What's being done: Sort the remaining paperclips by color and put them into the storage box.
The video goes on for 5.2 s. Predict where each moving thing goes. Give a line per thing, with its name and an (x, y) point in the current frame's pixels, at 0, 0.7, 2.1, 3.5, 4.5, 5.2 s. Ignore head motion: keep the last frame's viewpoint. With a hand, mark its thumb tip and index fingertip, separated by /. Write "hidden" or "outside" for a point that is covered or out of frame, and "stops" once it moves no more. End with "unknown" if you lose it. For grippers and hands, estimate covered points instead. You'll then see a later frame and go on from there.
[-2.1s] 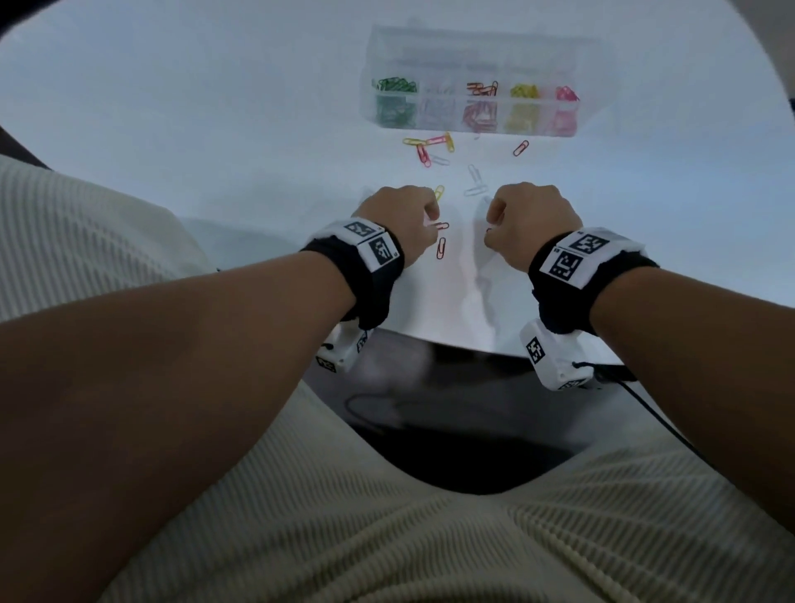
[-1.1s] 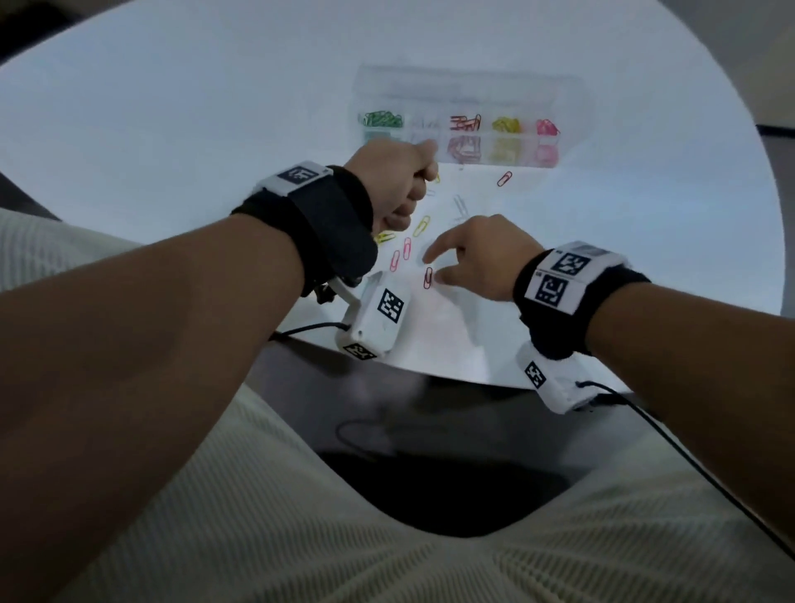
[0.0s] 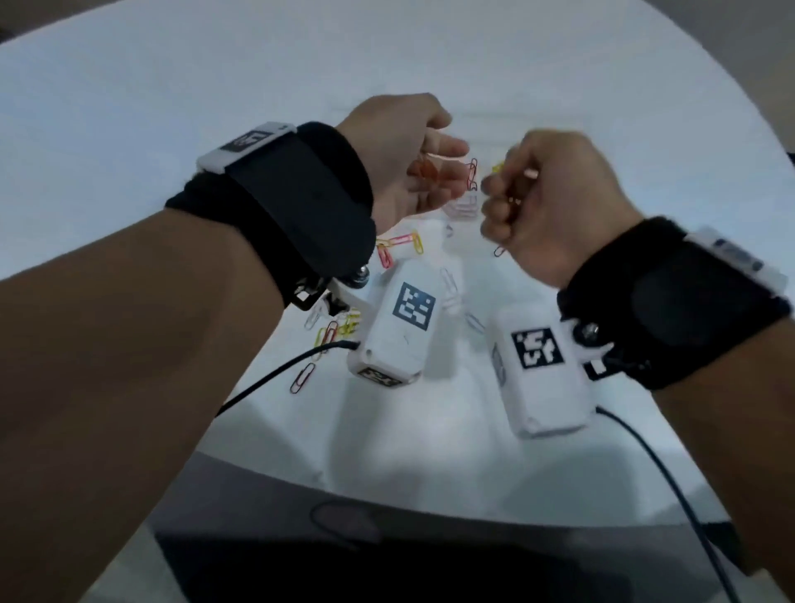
red paperclip: hidden (505, 332) (505, 332) (486, 322) hidden hidden
left hand: (445, 127)/(464, 158) (483, 84)/(459, 114) (484, 376)/(479, 359) (471, 320)/(476, 316) (451, 146)/(452, 152) (440, 297)/(451, 280)
right hand: (504, 185)/(516, 175) (547, 221)/(518, 218) (555, 376)/(552, 364) (535, 369)/(526, 381) (453, 60)/(466, 94) (468, 326)/(437, 302)

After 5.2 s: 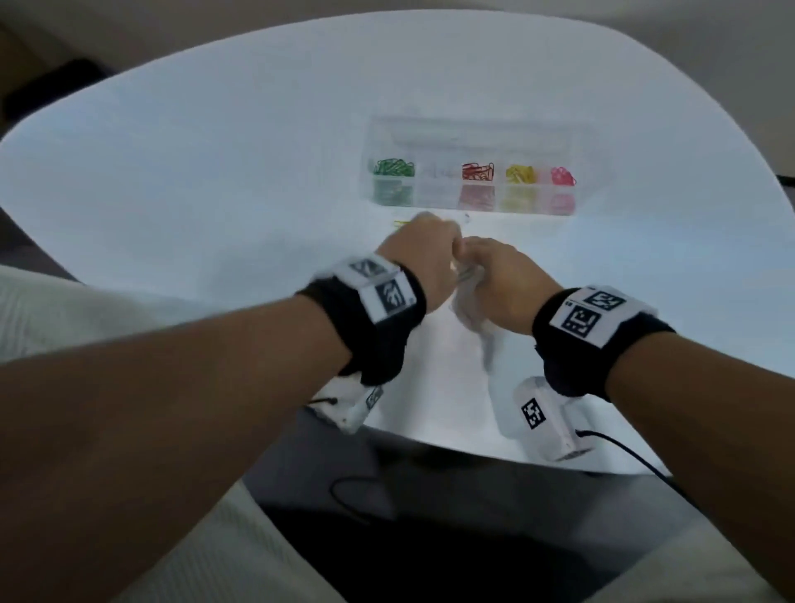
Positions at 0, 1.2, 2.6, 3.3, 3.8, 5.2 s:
white paperclip: (466, 311) (466, 311) (466, 311) (467, 285) (468, 267) hidden
left hand: (456, 259)/(466, 247) (443, 347)/(448, 328) (355, 277)/(341, 266) (351, 261)/(331, 266) (325, 206)/(313, 208) (350, 278)/(345, 272)
right hand: (478, 286)/(453, 271) (523, 375)/(523, 358) (492, 295)/(487, 296) (467, 317)/(478, 323) (467, 258)/(456, 257) (467, 265)/(475, 258)

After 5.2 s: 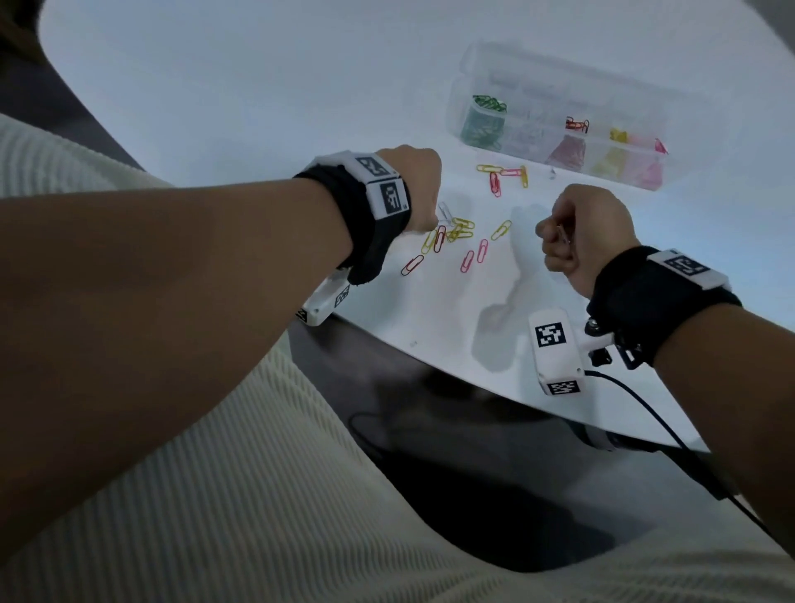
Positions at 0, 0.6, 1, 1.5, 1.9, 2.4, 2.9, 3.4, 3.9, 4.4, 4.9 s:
left hand: (433, 216)/(425, 210) (419, 152)/(414, 163) (453, 135)/(476, 130) (554, 8)/(570, 7) (524, 30)/(537, 39) (590, 49)/(606, 66) (473, 166)/(466, 176) (416, 227)/(422, 223) (413, 207)/(413, 211) (434, 197)/(431, 206) (471, 243)/(456, 234)
right hand: (562, 222)/(576, 216) (432, 215)/(455, 206) (529, 177)/(537, 187) outside (572, 9)/(547, 65) (639, 89)/(626, 98) (509, 234)/(490, 225) (523, 248)/(513, 247) (459, 215)/(463, 209) (497, 219)/(492, 220) (606, 246)/(626, 260)

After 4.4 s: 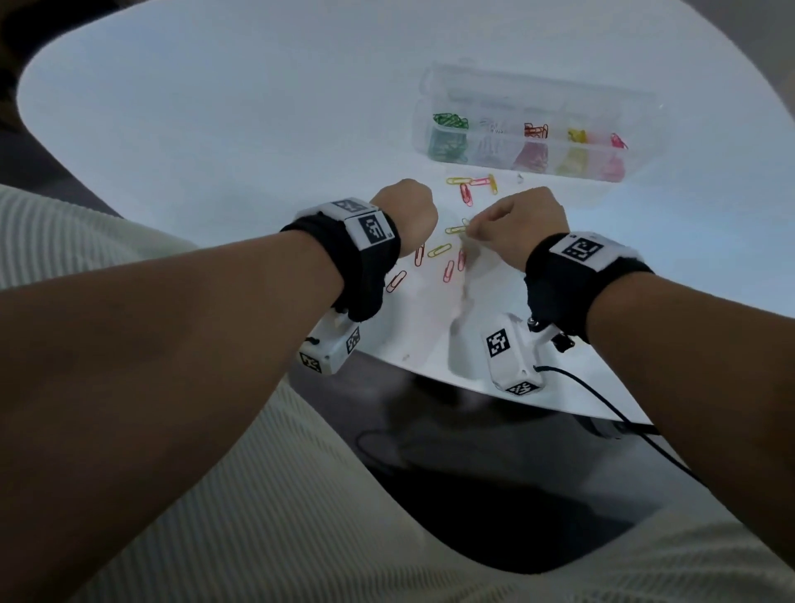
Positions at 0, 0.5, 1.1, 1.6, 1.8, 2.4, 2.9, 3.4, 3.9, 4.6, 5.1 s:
yellow paperclip: (439, 250) (445, 248) (432, 245) (422, 242) (422, 242) (422, 242) (422, 242) (422, 242) (425, 244) (642, 155) hidden
left hand: (407, 214)/(407, 222) (449, 252)/(434, 246) (423, 161)/(418, 176) (423, 160)/(440, 158) (458, 163)/(458, 169) (447, 165)/(435, 178) (447, 149)/(436, 178) (423, 189)/(421, 203) (415, 176)/(430, 198) (569, 104)/(554, 106) (598, 57)/(592, 66)
right hand: (471, 227)/(466, 228) (576, 241)/(596, 251) (490, 192)/(508, 219) (461, 236)/(465, 240) (470, 234)/(482, 244) (529, 194)/(529, 181) (495, 185)/(507, 204) (513, 220)/(502, 222) (431, 243)/(429, 243) (634, 147)/(638, 148) (625, 25)/(609, 71)

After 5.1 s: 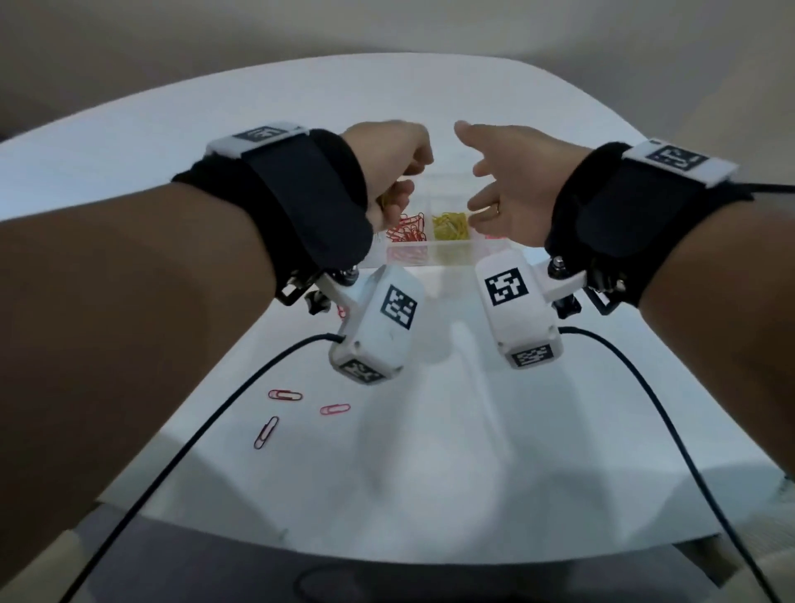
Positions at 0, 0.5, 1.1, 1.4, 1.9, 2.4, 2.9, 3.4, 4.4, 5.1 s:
pink paperclip: (346, 321) (346, 321) (346, 321) (346, 321) (346, 321) (346, 321) (348, 324) (408, 314) (555, 289) hidden
left hand: (426, 166)/(420, 177) (470, 145)/(470, 163) (271, 369)/(294, 367) (252, 390)/(289, 380) (338, 410)/(351, 388) (295, 361)/(298, 357) (227, 352)/(249, 345) (287, 302)/(296, 304) (410, 307)/(392, 309) (527, 167)/(533, 180)
right hand: (449, 128)/(461, 164) (588, 197)/(567, 209) (376, 404)/(387, 420) (367, 416)/(376, 407) (381, 393)/(372, 396) (418, 392)/(401, 400) (333, 319)/(358, 311) (372, 336)/(389, 349) (556, 278)/(527, 274) (602, 135)/(583, 164)

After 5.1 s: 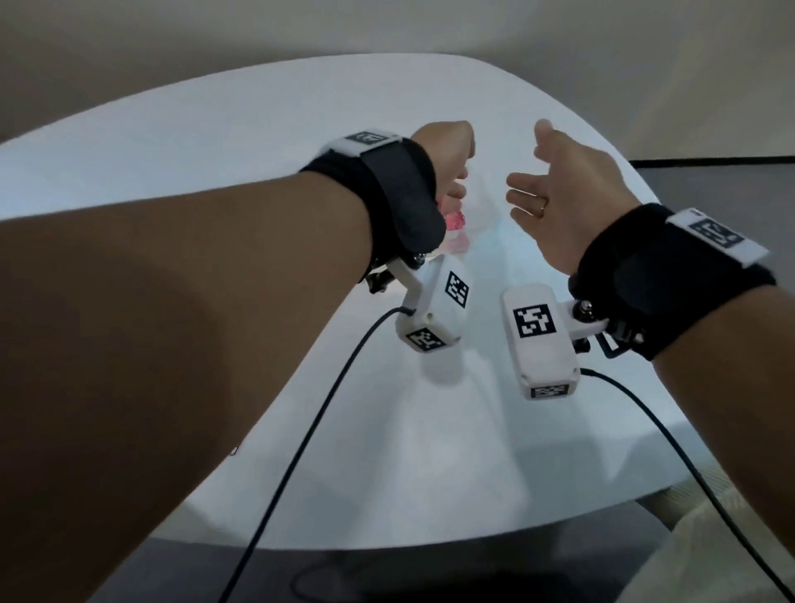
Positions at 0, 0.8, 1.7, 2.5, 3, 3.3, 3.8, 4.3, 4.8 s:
clear plastic storage box: (457, 224) (457, 224) (457, 224) (457, 224) (457, 224) (457, 224) (358, 221) (366, 225) (352, 242)
red paperclip: (254, 401) (254, 401) (261, 405) hidden hidden (370, 203) hidden hidden hidden
red paperclip: (302, 311) (302, 311) (337, 406) hidden hidden hidden hidden hidden hidden
left hand: (464, 161)/(470, 174) (230, 384)/(226, 390) (229, 394)/(237, 402) (240, 354)/(229, 383) (300, 187)/(302, 184) (358, 165)/(365, 172) (277, 139)/(280, 150) (240, 175)/(233, 171) (258, 297)/(287, 238)
right hand: (529, 127)/(519, 154) (332, 325)/(296, 301) (339, 412)/(353, 404) (385, 371)/(385, 390) (351, 190)/(362, 194) (441, 179)/(435, 187) (455, 134)/(455, 150) (464, 156)/(458, 161) (510, 281)/(463, 232)

